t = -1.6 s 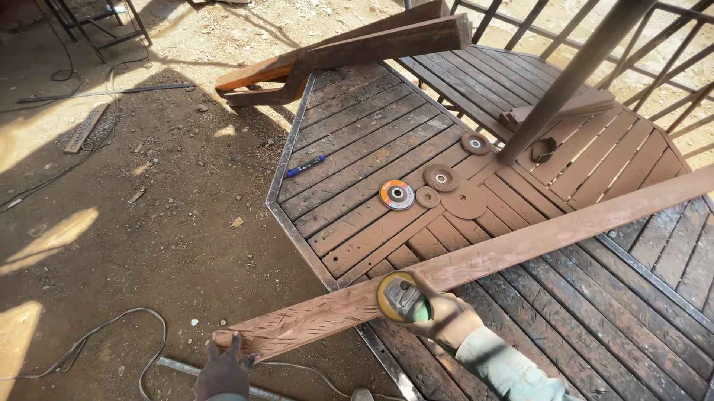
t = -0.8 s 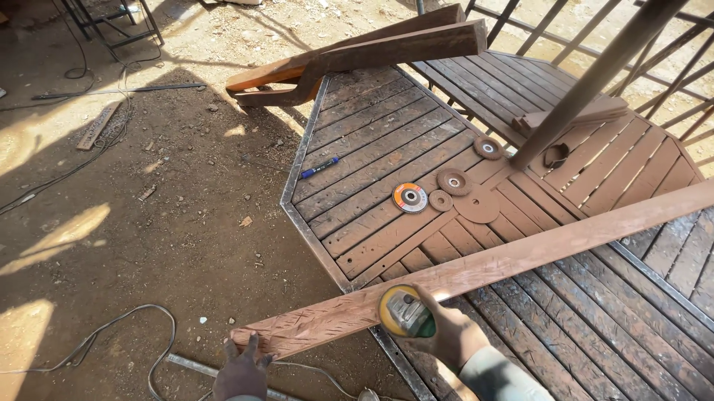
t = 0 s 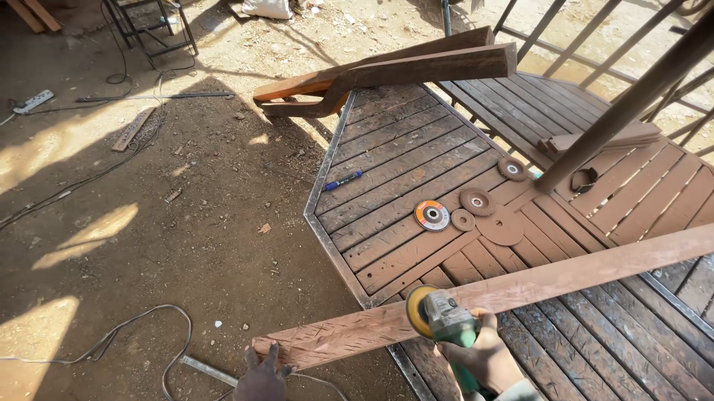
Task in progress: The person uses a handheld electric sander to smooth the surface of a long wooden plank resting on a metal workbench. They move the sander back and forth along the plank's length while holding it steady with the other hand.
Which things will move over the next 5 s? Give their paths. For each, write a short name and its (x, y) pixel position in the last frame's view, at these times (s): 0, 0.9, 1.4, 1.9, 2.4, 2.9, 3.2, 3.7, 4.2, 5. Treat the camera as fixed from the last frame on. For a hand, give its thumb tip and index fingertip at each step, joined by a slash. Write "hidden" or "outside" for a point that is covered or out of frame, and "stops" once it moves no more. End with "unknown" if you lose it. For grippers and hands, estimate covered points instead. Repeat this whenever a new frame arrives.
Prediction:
green electric sander with yellow disc: (444, 319) (470, 333) (455, 334) (440, 334) (425, 335) (430, 334) (451, 330) (449, 328) (454, 330) (443, 330)
left hand: (286, 366)/(272, 340) (293, 364)/(270, 342) (294, 364)/(273, 340) (292, 364)/(273, 340) (295, 365)/(266, 333) (292, 363)/(257, 336) (289, 363)/(252, 337) stops
right hand: (439, 346)/(472, 319) (471, 362)/(461, 358) unknown

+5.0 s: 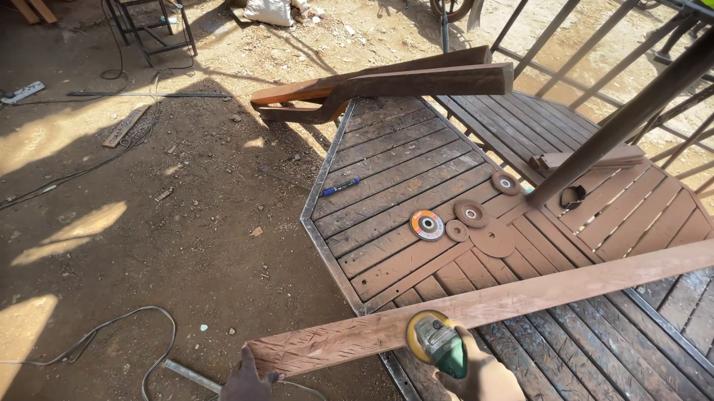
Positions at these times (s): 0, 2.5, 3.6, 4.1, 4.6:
green electric sander with yellow disc: (437, 342) (414, 332) (342, 349) (385, 334) (398, 328)
long wooden plank: (496, 303) (499, 306) (482, 305) (486, 303) (493, 303)
left hand: (278, 371)/(240, 345) (281, 374)/(242, 347) (264, 390)/(258, 361) (265, 392)/(255, 364) (264, 379)/(250, 369)
right hand: (438, 379)/(456, 323) (414, 371)/(416, 319) (340, 389)/(356, 322) (385, 372)/(399, 312) (396, 360)/(412, 310)

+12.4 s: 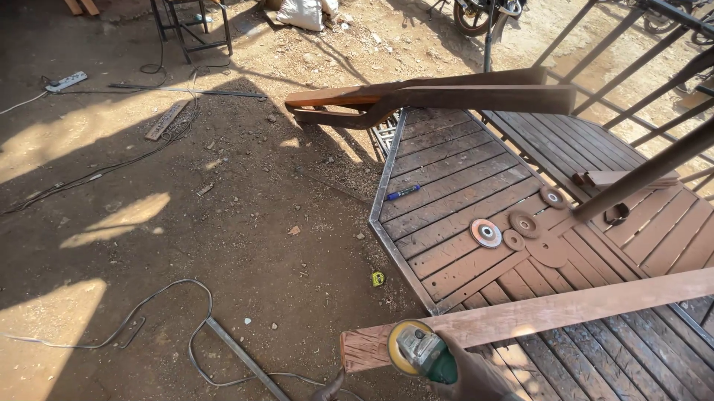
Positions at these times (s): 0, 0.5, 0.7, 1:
green electric sander with yellow disc: (423, 351) (424, 346) (438, 339) (425, 338)
right hand: (428, 386)/(441, 330) (431, 381)/(437, 322) (444, 373)/(452, 317) (431, 372)/(439, 314)

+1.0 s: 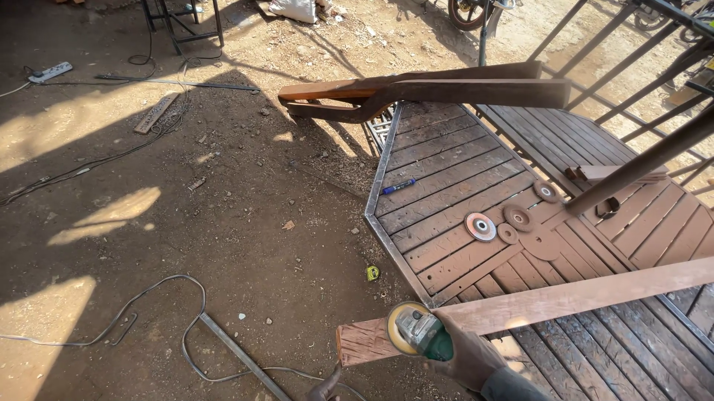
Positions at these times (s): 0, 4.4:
green electric sander with yellow disc: (421, 333) (378, 333)
right hand: (426, 367)/(435, 310) (383, 370)/(391, 306)

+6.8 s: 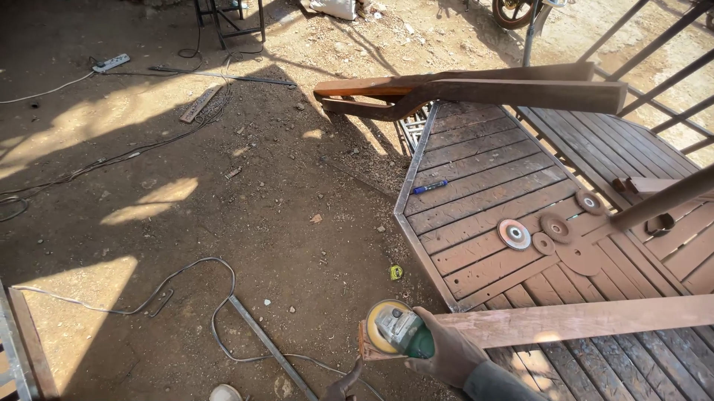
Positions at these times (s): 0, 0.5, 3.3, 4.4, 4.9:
green electric sander with yellow disc: (400, 331) (397, 331) (455, 344) (484, 338) (488, 343)
left hand: (358, 395)/(362, 356) (358, 386)/(357, 371) unknown
right hand: (408, 368)/(418, 307) (405, 366)/(414, 306) (455, 380)/(472, 319) (480, 368)/(508, 320) (484, 376)/(512, 329)

